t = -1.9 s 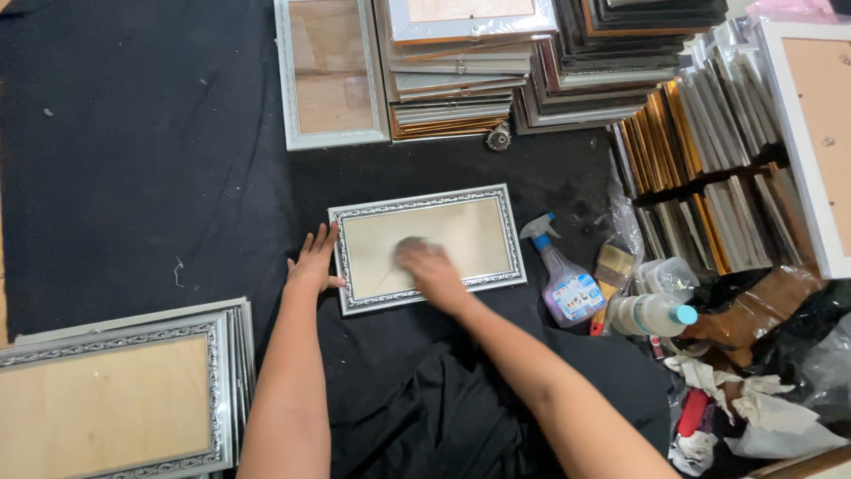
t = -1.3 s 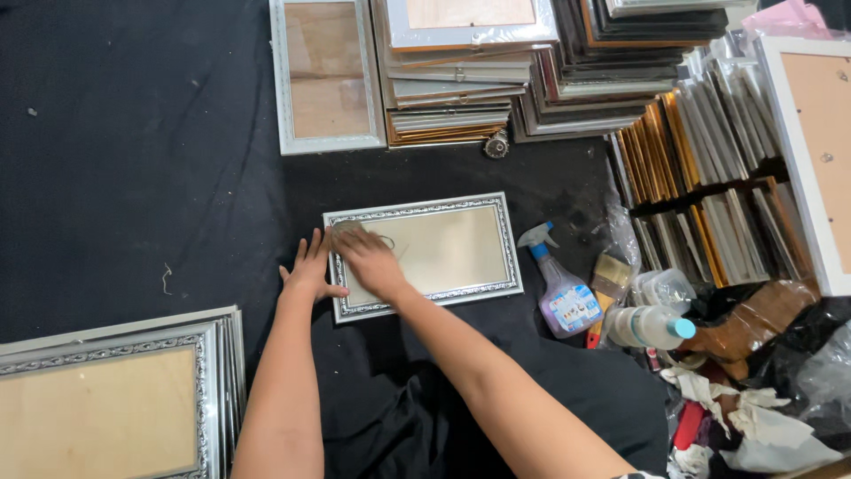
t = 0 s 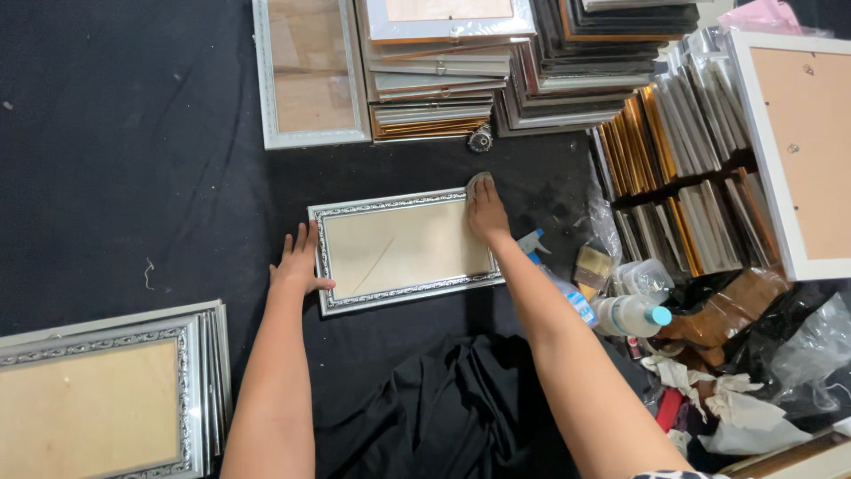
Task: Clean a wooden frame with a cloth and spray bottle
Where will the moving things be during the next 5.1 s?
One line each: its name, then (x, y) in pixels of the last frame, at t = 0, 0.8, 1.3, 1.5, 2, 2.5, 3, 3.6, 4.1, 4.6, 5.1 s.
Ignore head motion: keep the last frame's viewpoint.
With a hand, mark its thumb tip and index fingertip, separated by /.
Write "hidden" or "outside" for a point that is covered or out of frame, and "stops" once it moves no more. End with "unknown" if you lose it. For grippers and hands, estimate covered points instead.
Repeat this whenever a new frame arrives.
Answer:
grey-beige cleaning cloth: (479, 186) (475, 182) (487, 241) (479, 184) (489, 260) (475, 196) (459, 194) (452, 240) (438, 262) (421, 195) (415, 227)
right hand: (470, 198)/(479, 178) (470, 193)/(472, 174) (473, 259)/(478, 234) (469, 198)/(475, 176) (480, 278)/(488, 251) (462, 214)/(465, 193) (449, 212)/(451, 187) (443, 259)/(442, 232) (436, 285)/(429, 258) (414, 208)/(415, 185) (404, 246)/(403, 220)

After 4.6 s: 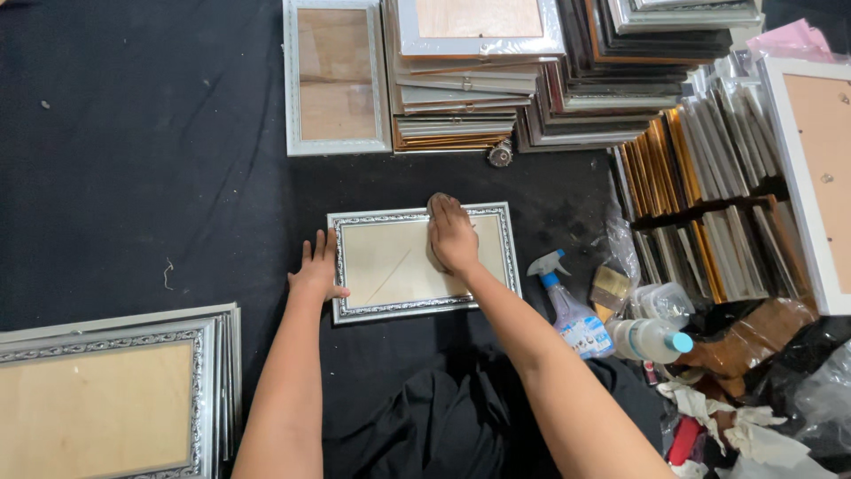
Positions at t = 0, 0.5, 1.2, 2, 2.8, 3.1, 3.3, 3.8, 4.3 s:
grey-beige cleaning cloth: (440, 208) (432, 239) (414, 248) (387, 216) (362, 210) (355, 296) (354, 264) (343, 300) (330, 232)
left hand: (350, 292)/(332, 230) (349, 294)/(332, 232) (351, 292)/(333, 231) (350, 295)/(334, 233) (349, 294)/(332, 232) (342, 303)/(336, 234) (336, 306)/(336, 235) (329, 304)/(323, 242) (358, 330)/(319, 270)
right hand: (432, 221)/(434, 197) (421, 259)/(421, 233) (405, 266)/(404, 241) (378, 239)/(375, 213) (356, 232)/(354, 207) (358, 327)/(345, 299) (347, 284)/(337, 258) (346, 328)/(333, 306) (319, 254)/(318, 227)

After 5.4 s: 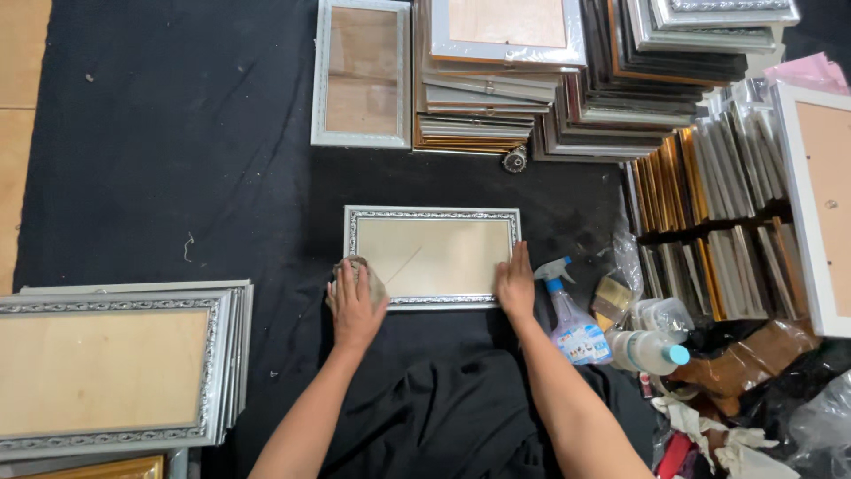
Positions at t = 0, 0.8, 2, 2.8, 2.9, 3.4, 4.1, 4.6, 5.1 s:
grey-beige cleaning cloth: (355, 278) (351, 258) (391, 258) (419, 285) (415, 273) (438, 270) (457, 263) (470, 226) (487, 232)
left hand: (387, 297)/(363, 266) (369, 271)/(364, 244) (409, 289)/(415, 263) (437, 324)/(448, 300) (436, 312)/(443, 281) (459, 306)/(469, 275) (475, 295)/(485, 261) (492, 258)/(486, 212) (510, 261)/(508, 222)

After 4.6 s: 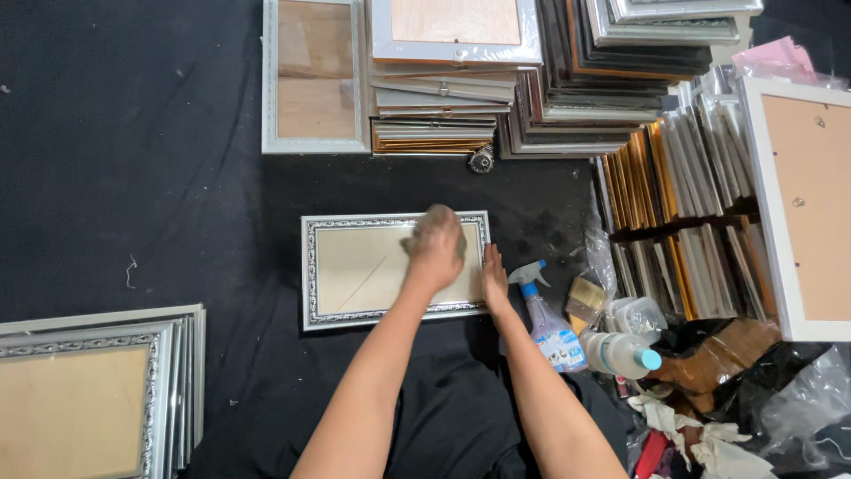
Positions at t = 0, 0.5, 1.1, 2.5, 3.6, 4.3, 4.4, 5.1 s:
grey-beige cleaning cloth: (436, 228) (454, 233) (470, 250) (472, 234) (461, 205) (438, 273) (444, 267) (464, 258)
left hand: (461, 260)/(453, 212) (480, 262)/(476, 222) (492, 271)/(497, 241) (490, 265)/(493, 240) (486, 243)/(484, 211) (456, 309)/(460, 284) (463, 301)/(464, 276) (475, 291)/(481, 273)
right hand: (489, 257)/(490, 239) (489, 256)/(484, 238) (515, 252)/(515, 237) (522, 257)/(519, 242) (512, 249)/(511, 232) (497, 252)/(492, 235) (497, 253)/(492, 236) (507, 262)/(503, 241)

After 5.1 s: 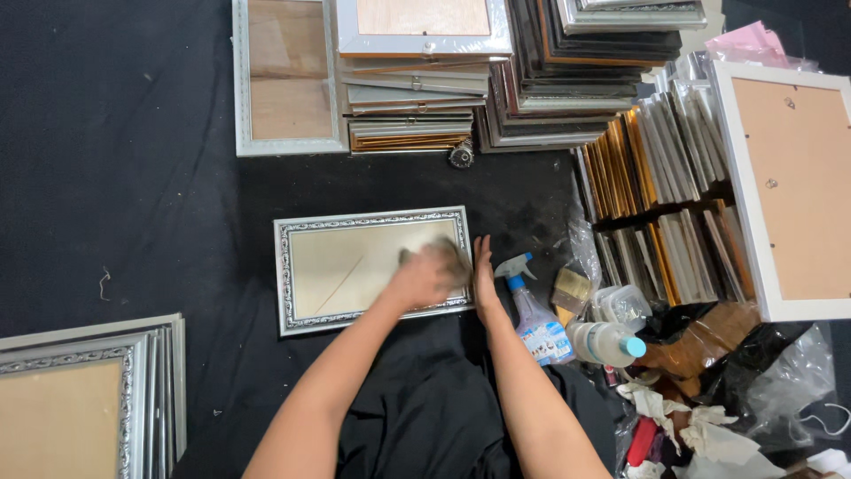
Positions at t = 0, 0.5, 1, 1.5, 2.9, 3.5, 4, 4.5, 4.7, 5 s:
grey-beige cleaning cloth: (440, 259) (408, 284) (384, 214) (389, 261) (342, 290) (331, 296) (300, 227) (288, 237) (283, 224) (293, 300)
left hand: (453, 293)/(459, 274) (421, 320)/(430, 297) (409, 240)/(403, 216) (406, 297)/(410, 271) (361, 321)/(368, 295) (343, 327)/(355, 300) (325, 242)/(315, 220) (312, 254)/(300, 232) (317, 242)/(296, 218) (322, 328)/(308, 299)
right hand: (485, 262)/(481, 241) (471, 253)/(474, 232) (466, 250)/(467, 233) stops

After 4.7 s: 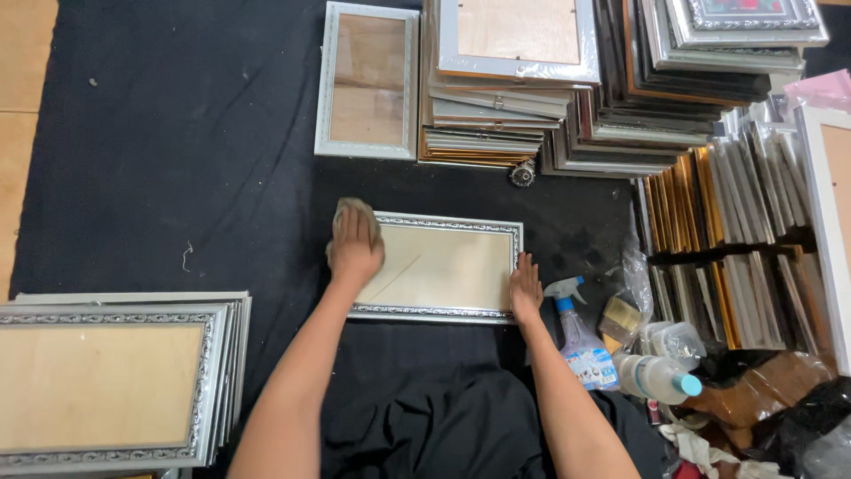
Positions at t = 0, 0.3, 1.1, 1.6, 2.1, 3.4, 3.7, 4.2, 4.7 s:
grey-beige cleaning cloth: (354, 224) (354, 296) (498, 234) (405, 230) (450, 235) (470, 235) (509, 248) (345, 257) (500, 254)
left hand: (382, 244)/(365, 219) (377, 326)/(368, 296) (522, 256)/(522, 223) (421, 246)/(421, 230) (458, 238)/(465, 227) (483, 232)/(484, 225) (520, 256)/(524, 252) (355, 273)/(350, 250) (515, 265)/(516, 251)

